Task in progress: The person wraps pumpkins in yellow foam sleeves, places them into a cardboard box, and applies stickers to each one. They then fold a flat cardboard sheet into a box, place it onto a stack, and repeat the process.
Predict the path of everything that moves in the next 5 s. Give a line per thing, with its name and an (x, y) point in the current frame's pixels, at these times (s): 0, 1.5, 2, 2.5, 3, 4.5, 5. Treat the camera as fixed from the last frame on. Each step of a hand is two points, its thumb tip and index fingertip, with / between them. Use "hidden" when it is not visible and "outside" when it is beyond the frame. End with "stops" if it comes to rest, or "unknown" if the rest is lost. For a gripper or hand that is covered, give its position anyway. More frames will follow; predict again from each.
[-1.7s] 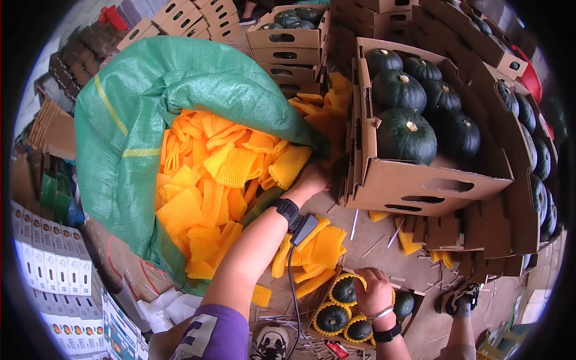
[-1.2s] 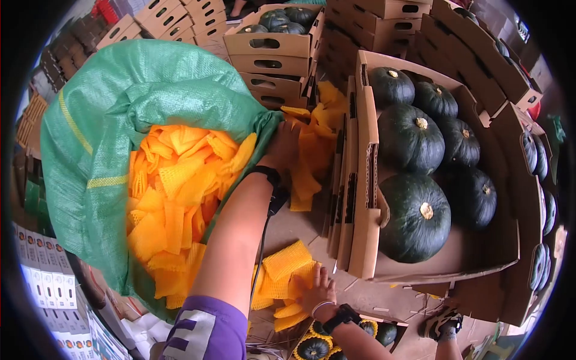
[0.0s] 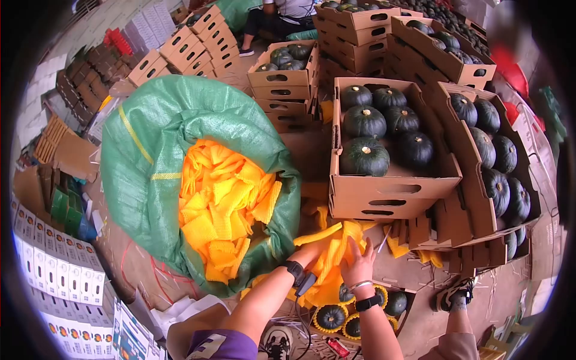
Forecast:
yellow foam net sleeve: hidden hidden hidden hidden hidden (274, 285) outside
bunch of yellow foam sleeves: (328, 261) (303, 255) stops
left hand: (332, 240)/(333, 240) (298, 186)/(296, 184) (280, 142)/(280, 139) (293, 184)/(295, 180) (241, 246)/(245, 239) (268, 269)/(267, 257) outside/(360, 349)
right hand: (346, 260)/(351, 238) (316, 266)/(317, 246) (318, 261)/(315, 249) (318, 262)/(315, 249) (315, 279)/(320, 255) (330, 355)/(335, 344) outside/(380, 347)

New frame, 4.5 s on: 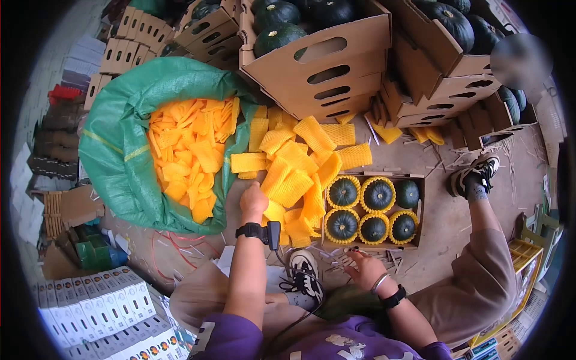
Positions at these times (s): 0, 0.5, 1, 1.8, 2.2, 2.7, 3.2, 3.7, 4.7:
small dark green pumpkin: (407, 193) (407, 193) (407, 193) (408, 191) (382, 215) (371, 261) (374, 259) (408, 199) (407, 196)
yellow foam net sleeve: (272, 211) (368, 284) (351, 308) (354, 244) (364, 226) (377, 249) (376, 262) (413, 202) (407, 195)
left hand: (259, 196)/(256, 185) (364, 290)/(365, 253) (368, 292)/(364, 288) (364, 243)/(364, 237) (371, 239)/(367, 219) (381, 290)/(379, 254) (384, 275)/(377, 243) (428, 209)/(416, 179) (343, 178)/(339, 177)
right hand: (347, 268)/(349, 254) (385, 278)/(391, 247) (368, 300)/(365, 293) (401, 216)/(403, 200) (391, 235)/(398, 204) (401, 250)/(399, 246) (403, 246)/(387, 241) (411, 215)/(415, 207) (413, 220)/(411, 215)

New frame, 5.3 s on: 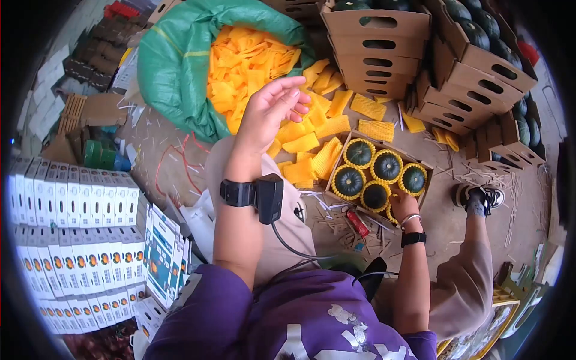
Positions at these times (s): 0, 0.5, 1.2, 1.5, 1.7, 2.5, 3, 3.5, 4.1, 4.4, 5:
white sheet of orange stickers: hidden (187, 304) (185, 298) (138, 260) (137, 210) (256, 182) (284, 177) (267, 200) (288, 183) (283, 172) (289, 163)
left hand: (289, 93)/(297, 85) (189, 257)/(189, 256) (201, 286)/(202, 293) (162, 261)/(164, 261) (213, 236)/(203, 215) (220, 220)/(228, 221) (240, 205)/(239, 214) (249, 208)/(244, 216) (290, 201)/(280, 207) (288, 197)/(278, 200) (286, 190)/(283, 194)
right hand: (391, 197)/(395, 191) (380, 211)/(382, 205) (384, 208)/(382, 207) (375, 200)/(374, 195) (312, 224)/(311, 195) (313, 210)/(330, 185) (313, 211)/(313, 208) (302, 220)/(313, 200) (348, 187)/(350, 189) (343, 181)/(345, 180) (299, 186)/(299, 177)

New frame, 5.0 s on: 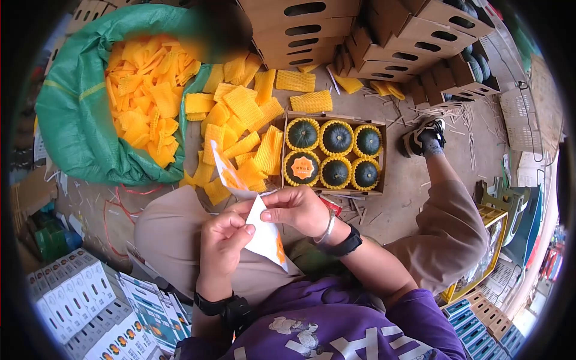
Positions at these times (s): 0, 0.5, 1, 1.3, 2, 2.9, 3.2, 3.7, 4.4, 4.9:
white sheet of orange stickers: (252, 209) (260, 214) (254, 191) (247, 189) (259, 188) (285, 208) (281, 189) (266, 184) (260, 178) (269, 188)
orange flower-shaped sticker: hidden hidden hidden (279, 205) (346, 169) (338, 172) stops
orange flower-shaped sticker: hidden hidden hidden hidden hidden hidden (305, 185) (339, 132) stops
left hand: (253, 227)/(252, 233) (247, 220)/(242, 226) (241, 194)/(239, 200) (258, 208)/(263, 198) (279, 212)/(278, 215) (280, 218)/(284, 191) (260, 234)/(265, 191) (262, 209)/(259, 181) (282, 209)/(275, 175) (308, 219)/(302, 203)
right hand: (265, 213)/(258, 200) (304, 135)/(303, 132) (286, 160)/(284, 134) (286, 221)/(286, 188) (349, 171)/(351, 171) (304, 216)/(300, 195) (324, 179)/(322, 182) (329, 144)/(336, 135) (324, 213)/(326, 180) (329, 214)/(324, 214)

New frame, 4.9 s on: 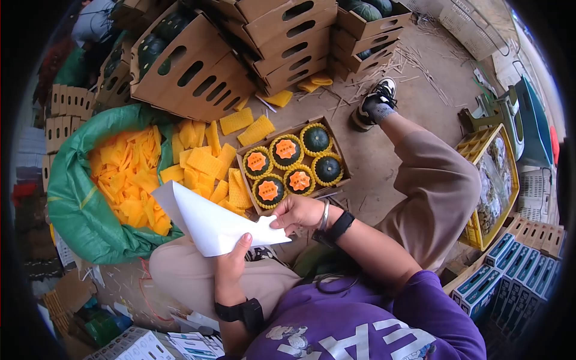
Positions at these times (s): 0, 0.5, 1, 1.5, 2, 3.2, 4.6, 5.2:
white sheet of orange stickers: (214, 220) (222, 208) (222, 204) (230, 208) (233, 220) (197, 316) stops
orange flower-shaped sticker: (268, 229) (314, 136) (315, 138) stops
orange flower-shaped sticker: hidden hidden hidden (285, 202) (326, 164) (319, 182) stops
foldable cardboard box sheet: (204, 359) (204, 359) (204, 359) (204, 359) (204, 359) (204, 359) hidden outside
left hand: (247, 233)/(243, 223) (255, 221)/(249, 212) (233, 219)/(216, 200) (232, 245)/(221, 216) (233, 234)/(223, 216) (230, 320)/(234, 320) unknown
right hand: (274, 223)/(272, 224) (314, 144)/(315, 140) (296, 156)/(297, 141) (294, 191)/(294, 192) (321, 175)/(326, 170) (332, 160)/(332, 143) unknown

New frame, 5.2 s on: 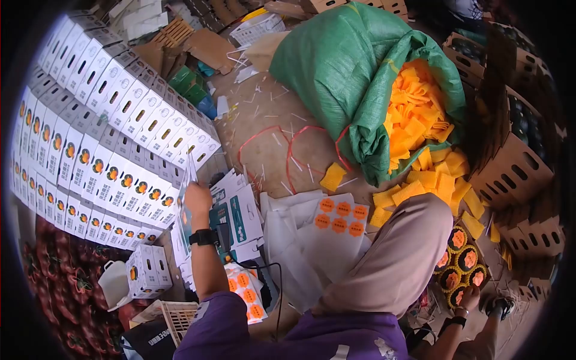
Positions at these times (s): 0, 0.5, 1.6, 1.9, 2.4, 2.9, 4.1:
foldable cardboard box sheet: (189, 198) (316, 85) (441, 257) (435, 255) (449, 193) (430, 253) (436, 282)
left hand: (203, 182)/(201, 189) (178, 237)/(188, 224) (365, 275)/(357, 268) (336, 345)/(349, 323) (371, 293)/(371, 287) (434, 201)/(434, 156) (414, 328)/(460, 308)
right hand: (472, 286)/(472, 285) (484, 284)/(501, 277) (461, 345)/(466, 348) outside (421, 315)/(428, 311) (504, 250)/(502, 226) (506, 268)/(512, 258)

